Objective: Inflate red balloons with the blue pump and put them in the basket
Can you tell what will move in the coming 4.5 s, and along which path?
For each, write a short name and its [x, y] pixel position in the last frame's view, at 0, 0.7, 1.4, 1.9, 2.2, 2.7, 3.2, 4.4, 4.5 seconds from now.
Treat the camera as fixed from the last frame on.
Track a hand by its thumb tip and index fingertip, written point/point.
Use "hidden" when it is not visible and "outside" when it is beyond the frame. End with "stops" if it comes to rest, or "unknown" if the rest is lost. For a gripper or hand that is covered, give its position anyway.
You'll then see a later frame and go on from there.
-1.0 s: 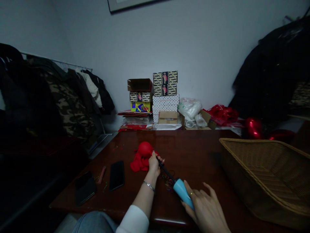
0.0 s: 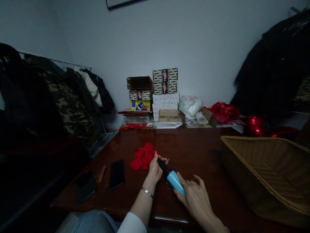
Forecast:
red balloon: [154, 155] [154, 156] [154, 155] [145, 148] [146, 148] [150, 149] [144, 149] stops
blue hand pump: [175, 181] [175, 181] [174, 181] [182, 194] [178, 187] [171, 177] [182, 191] [175, 181] [176, 183]
left hand: [156, 153]/[159, 157] [159, 156]/[162, 156] [159, 154]/[161, 159] [153, 148]/[153, 153] [155, 150]/[156, 155] [158, 151]/[160, 157] [152, 149]/[155, 154] [155, 149]/[158, 155] [153, 147]/[156, 153]
right hand: [179, 189]/[178, 174] [178, 187]/[179, 175] [178, 189]/[177, 174] [186, 205]/[184, 186] [183, 196]/[180, 180] [175, 185]/[175, 171] [187, 202]/[184, 183] [180, 190]/[178, 174] [183, 193]/[179, 176]

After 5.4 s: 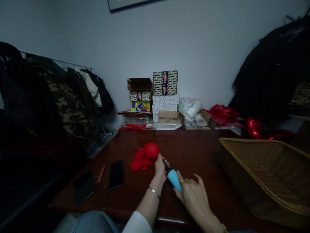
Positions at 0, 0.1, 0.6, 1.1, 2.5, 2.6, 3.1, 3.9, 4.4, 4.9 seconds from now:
red balloon: [152, 151] [152, 152] [143, 146] [140, 145] [139, 144] [141, 144] [154, 146] [142, 141] [153, 144] [148, 144]
blue hand pump: [174, 179] [174, 180] [176, 184] [178, 184] [180, 182] [180, 182] [177, 177] [179, 179] [177, 176] [172, 177]
left hand: [160, 152]/[163, 159] [160, 152]/[163, 159] [151, 146]/[154, 151] [148, 144]/[152, 149] [148, 144]/[151, 148] [149, 144]/[152, 148] [162, 149]/[166, 155] [149, 139]/[153, 145] [162, 146]/[164, 153] [156, 145]/[159, 152]
right hand: [179, 187]/[177, 174] [178, 187]/[177, 173] [183, 195]/[180, 177] [184, 195]/[181, 177] [186, 193]/[182, 174] [186, 192]/[183, 174] [181, 186]/[181, 171] [183, 189]/[182, 173] [180, 184]/[181, 170] [176, 188]/[177, 173]

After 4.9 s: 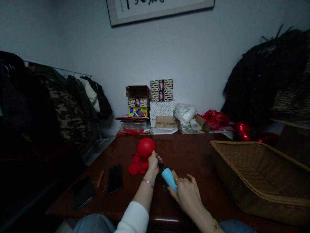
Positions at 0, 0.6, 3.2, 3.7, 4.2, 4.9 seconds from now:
red balloon: [146, 148] [146, 149] [146, 158] [138, 156] stops
blue hand pump: [169, 177] [170, 184] [164, 187] [168, 198] [170, 198] [163, 189]
left hand: [154, 148]/[156, 155] [156, 151]/[159, 157] [156, 160]/[157, 165] [150, 156]/[153, 162] stops
right hand: [172, 187]/[173, 173] [172, 193]/[176, 178] [168, 200]/[170, 184] [173, 215]/[174, 193] [175, 214]/[175, 192] [167, 204]/[169, 184]

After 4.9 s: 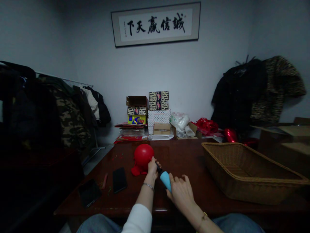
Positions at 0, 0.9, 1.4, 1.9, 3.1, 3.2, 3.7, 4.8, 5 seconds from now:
blue hand pump: [166, 180] [169, 178] [166, 180] [176, 190] [176, 193] [176, 192] [170, 181] [175, 191] [171, 185]
right hand: [170, 189]/[171, 174] [172, 186]/[173, 173] [171, 189]/[171, 175] [181, 200]/[178, 183] [181, 203]/[178, 185] [182, 203]/[179, 185] [174, 190]/[174, 175] [180, 200]/[178, 183] [176, 193]/[175, 178]

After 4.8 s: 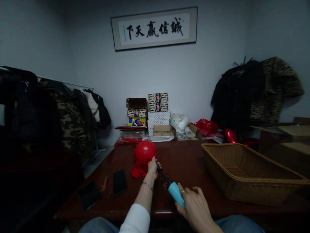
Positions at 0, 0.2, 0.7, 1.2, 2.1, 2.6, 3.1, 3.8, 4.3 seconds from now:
blue hand pump: [175, 193] [171, 187] [169, 185] [178, 194] [169, 184] [177, 197] [172, 188] [173, 190] [178, 195]
right hand: [180, 202]/[178, 184] [176, 195]/[175, 180] [174, 195]/[174, 180] [184, 204]/[180, 188] [173, 192]/[173, 178] [183, 208]/[179, 189] [177, 196]/[174, 180] [178, 199]/[175, 182] [183, 203]/[178, 186]

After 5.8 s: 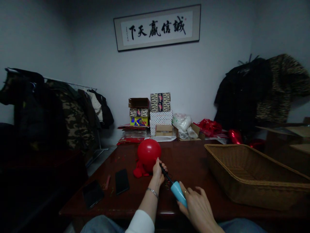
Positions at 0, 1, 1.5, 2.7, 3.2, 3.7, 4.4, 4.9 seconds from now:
blue hand pump: [178, 192] [182, 199] [177, 192] [185, 201] [178, 194] [172, 187] [181, 198] [175, 188]
right hand: [183, 200]/[179, 184] [188, 208]/[183, 190] [183, 200]/[179, 184] [191, 212]/[186, 192] [184, 203]/[180, 186] [178, 195]/[175, 180] [188, 208]/[183, 190] [179, 195]/[177, 180]

